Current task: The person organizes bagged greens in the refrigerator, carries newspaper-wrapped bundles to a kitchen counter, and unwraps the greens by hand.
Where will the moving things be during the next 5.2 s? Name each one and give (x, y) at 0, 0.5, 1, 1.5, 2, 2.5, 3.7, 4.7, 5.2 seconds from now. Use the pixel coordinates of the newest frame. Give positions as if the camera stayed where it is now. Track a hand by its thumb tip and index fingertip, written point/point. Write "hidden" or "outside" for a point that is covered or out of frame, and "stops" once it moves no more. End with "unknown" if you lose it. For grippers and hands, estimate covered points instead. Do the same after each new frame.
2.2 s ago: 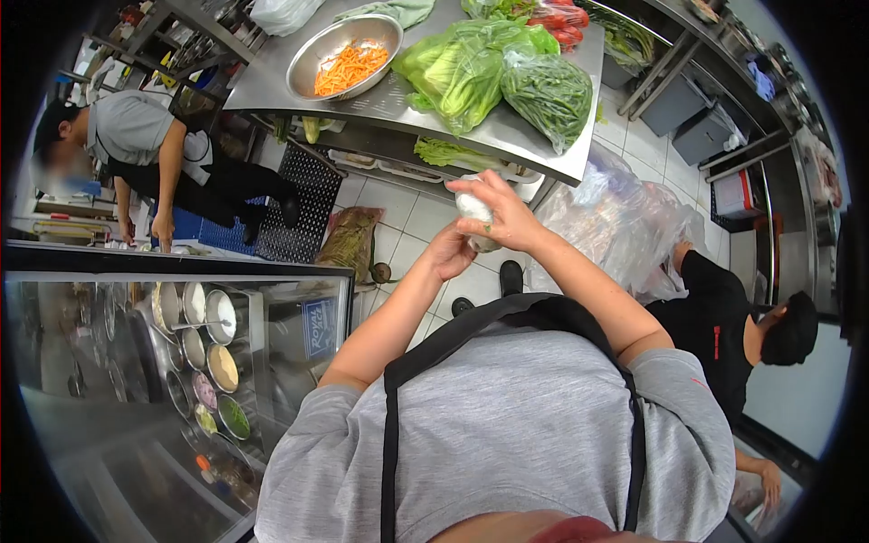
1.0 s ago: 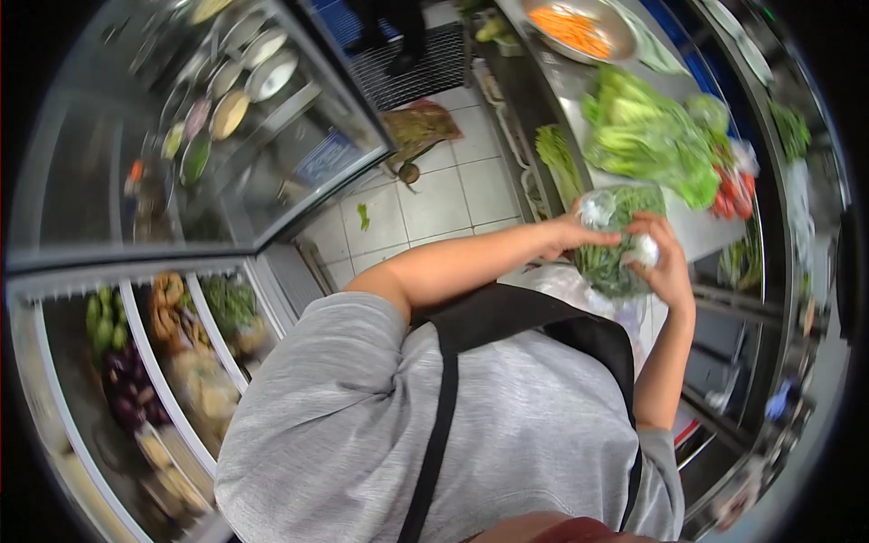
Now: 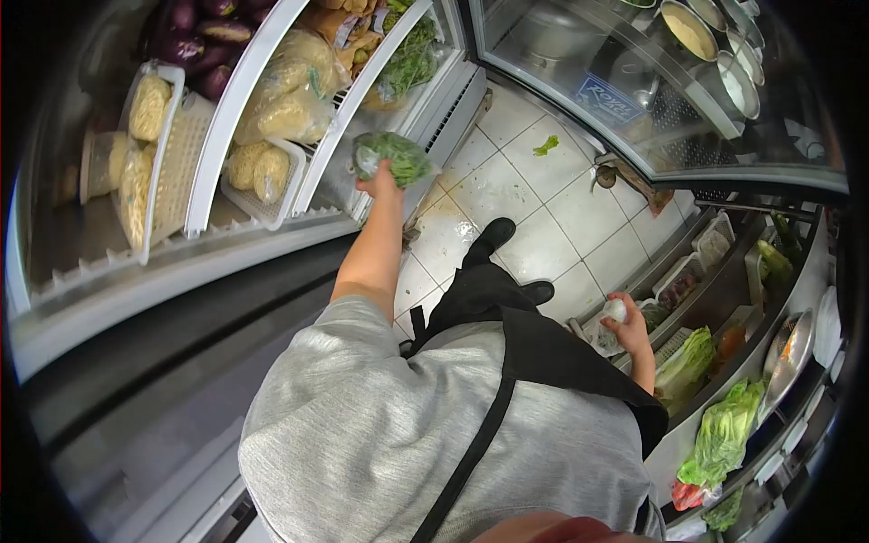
crumpled white plastic wad: (608, 324) (592, 331) (634, 354) (672, 406) (675, 440) (660, 354) (632, 528) (461, 460) (485, 505)
clear bag of green beans: (392, 159) (385, 112) (410, 152) stops
left hand: (388, 160)/(362, 172) (356, 108)/(366, 111) (574, 216)/(570, 197) (698, 391)/(682, 403) (690, 435)/(683, 438) (707, 288)/(708, 315) (685, 313)/(679, 312) (635, 486)/(640, 492) (641, 489)/(653, 503)
right hand: (604, 324)/(610, 300) (588, 339)/(601, 323) (634, 347)/(651, 338) (677, 407)/(685, 413) (673, 444)/(690, 448) (654, 365)/(671, 360) (633, 533)/(624, 535) (456, 461)/(450, 464) (477, 508)/(477, 506)

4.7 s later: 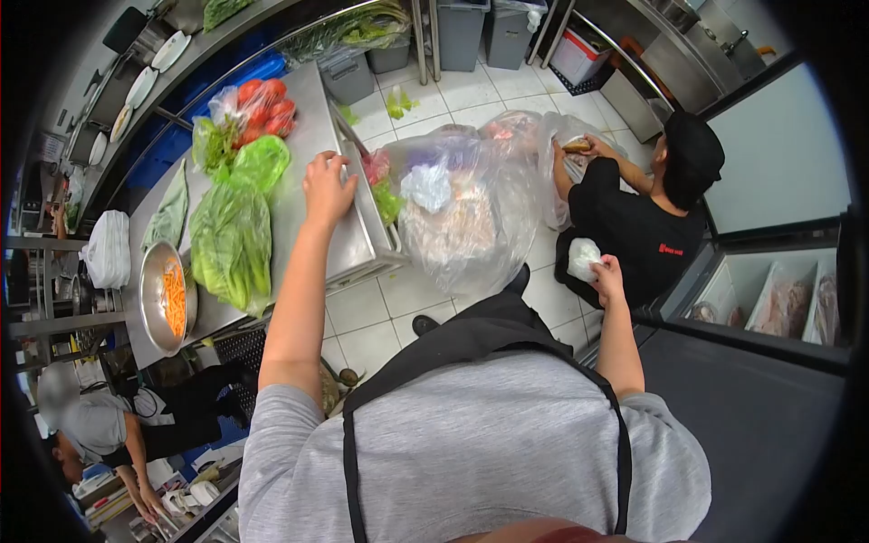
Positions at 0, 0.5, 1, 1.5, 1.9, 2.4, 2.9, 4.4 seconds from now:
crumpled white plastic wad: (585, 259) (572, 110) (503, 70) hidden hidden hidden hidden hidden
pale green cloth: (168, 214) (168, 214) (168, 214) (168, 214) (168, 214) (168, 214) (168, 214) (162, 235)
left hand: (354, 179)/(345, 161) (344, 135)/(319, 107) (344, 134)/(319, 107) (344, 134)/(316, 110) (342, 135)/(313, 117) (394, 338)/(382, 324) (424, 488)/(424, 489) (245, 394)/(246, 389)
right hand: (591, 266)/(599, 259) (582, 110)/(581, 112) (508, 69)/(509, 67) (486, 69)/(490, 64) (535, 217)/(535, 215) (443, 118)/(427, 92) (195, 309)/(167, 299) (170, 231)/(167, 213)

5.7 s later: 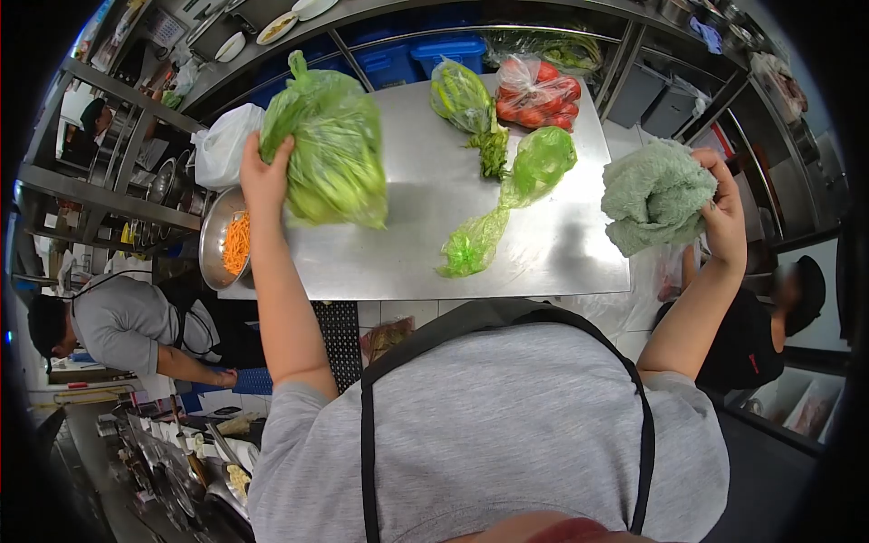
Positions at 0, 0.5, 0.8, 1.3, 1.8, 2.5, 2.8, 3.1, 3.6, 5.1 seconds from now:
large bag of leafy greens: (329, 147) (307, 164) stops
pale green cloth: (656, 197) (577, 214) (580, 213) (582, 209) (500, 217) (489, 207) stops
bright green plastic bag: (530, 176) (531, 175) (544, 163) (535, 181) (391, 262) (333, 383) (346, 389) (351, 403) (351, 365) (718, 313)
leafy herb sprig: (492, 147) (492, 147) (501, 133) (485, 162) (357, 301) (340, 433) (347, 433) (356, 444) hidden (747, 306)
clear bag of tomatoes: (538, 94) (538, 94) (538, 94) (538, 94) (538, 94) (515, 151) (357, 247) (309, 241) stops
small bag of green chilies: (460, 95) (460, 95) (460, 95) (460, 95) (460, 95) (460, 95) (460, 95) (460, 95) (388, 131) (370, 173)
left hand: (292, 139)/(281, 129) (471, 269)/(493, 227) (521, 188)/(537, 143) (509, 209)/(518, 184) (393, 299)/(373, 278) (359, 401)/(332, 400) (371, 406)/(346, 404) (378, 418)/(354, 417) (371, 385)/(350, 379) (693, 306)/(704, 264)
right hand: (696, 196)/(690, 164) (592, 243)/(580, 212) (573, 248)/(574, 207) (584, 231)/(586, 205) (509, 222)/(497, 180) (495, 103)/(481, 83) (325, 182)/(320, 168) (307, 190)/(305, 165) (387, 120)/(395, 101) (733, 321)/(736, 297)

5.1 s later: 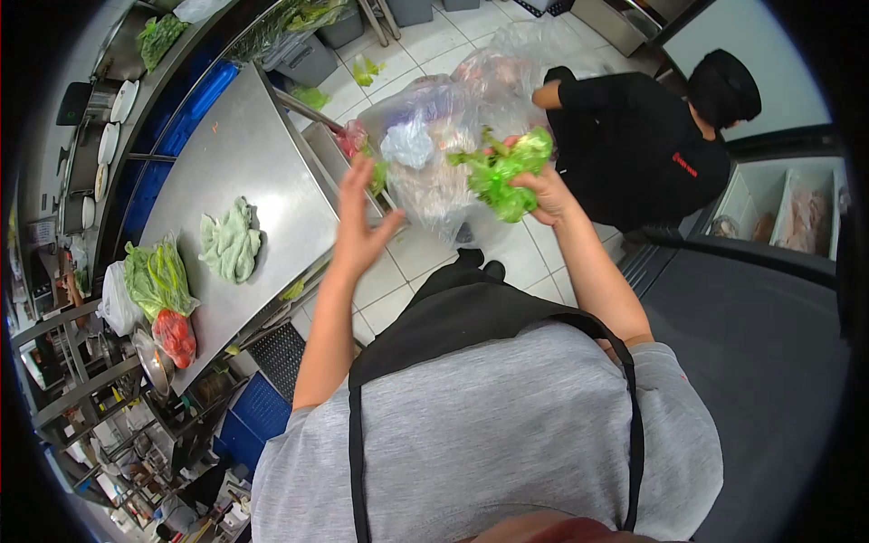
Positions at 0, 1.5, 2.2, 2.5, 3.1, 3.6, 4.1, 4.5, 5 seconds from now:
bright green plastic bag: (512, 174) outside outside outside outside outside outside outside outside
left hand: (401, 213)/(372, 161) (262, 65)/(234, 71) (258, 68)/(238, 69) (259, 70)/(239, 71) (259, 68)/(239, 76) (258, 67)/(239, 76) (254, 65)/(236, 68) (253, 66)/(234, 70) (252, 65)/(227, 74)
right hand: (508, 182)/(503, 145) outside outside outside outside outside outside outside outside

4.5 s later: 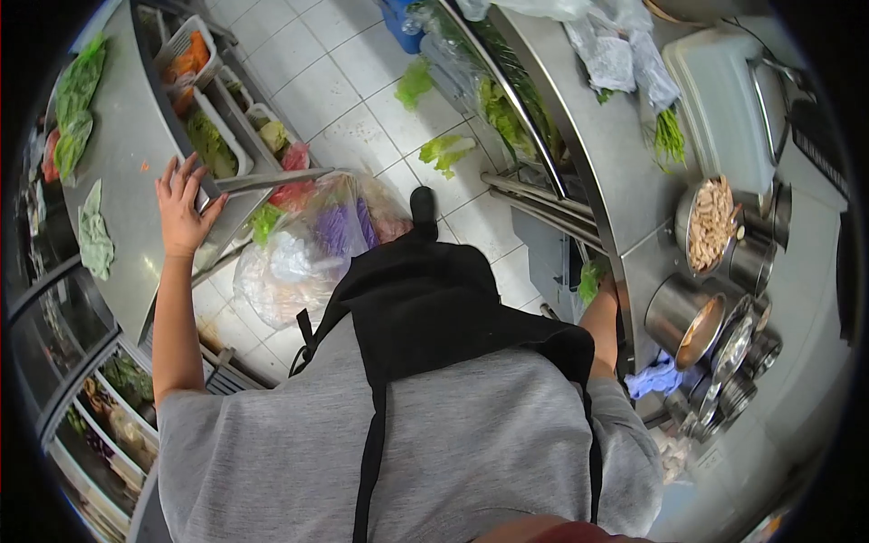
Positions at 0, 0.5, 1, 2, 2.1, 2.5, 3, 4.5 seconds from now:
bright green plastic bag: (589, 281) (582, 259) (582, 259) (582, 259) (582, 259) (582, 259) (582, 259) hidden
loose lettuce leaf: (445, 152) (445, 152) (441, 147) (422, 105) (430, 119) (435, 203) (455, 223) (548, 301)
pale green plastic scrap: (414, 83) (414, 83) (414, 83) (414, 67) (422, 88) (437, 152) (492, 195) hidden
left hand: (217, 194)/(202, 168) (217, 193)/(191, 160) (159, 200)/(143, 203) (194, 233)/(184, 249) (193, 234)/(183, 248) (161, 224)/(150, 230) (456, 229)/(433, 189) (577, 305)/(572, 296)
right hand: (609, 272)/(612, 276) (530, 274)/(535, 270) (428, 146)/(428, 140) (406, 88)/(404, 83) (410, 108)/(410, 103) (418, 175)/(417, 168) (453, 220)/(445, 209) (609, 278)/(608, 276)

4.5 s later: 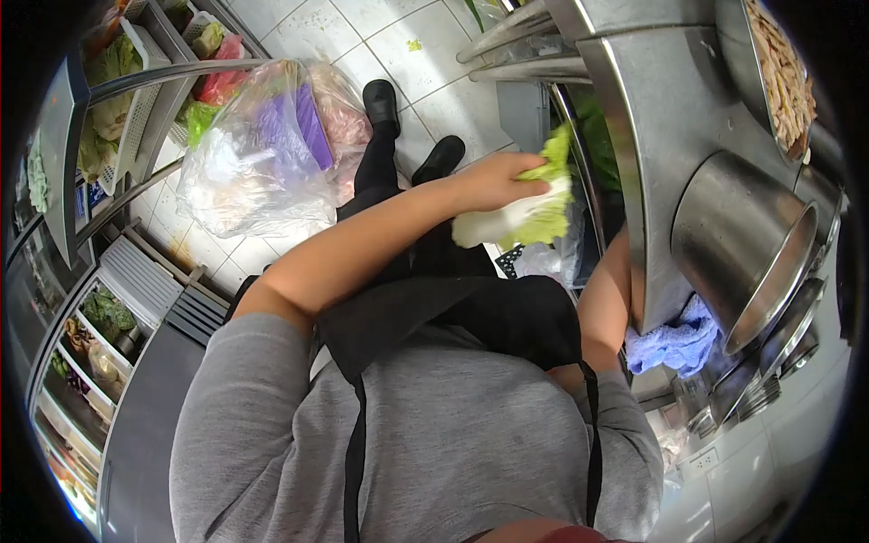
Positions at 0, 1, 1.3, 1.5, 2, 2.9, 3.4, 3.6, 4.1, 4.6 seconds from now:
left hand: (547, 190)/(541, 177) (488, 175)/(501, 149) (305, 116)/(310, 98) (242, 87)/(248, 69) unknown
right hand: (616, 183)/(615, 181) (554, 284)/(553, 283) (484, 202)/(483, 200) outside unknown

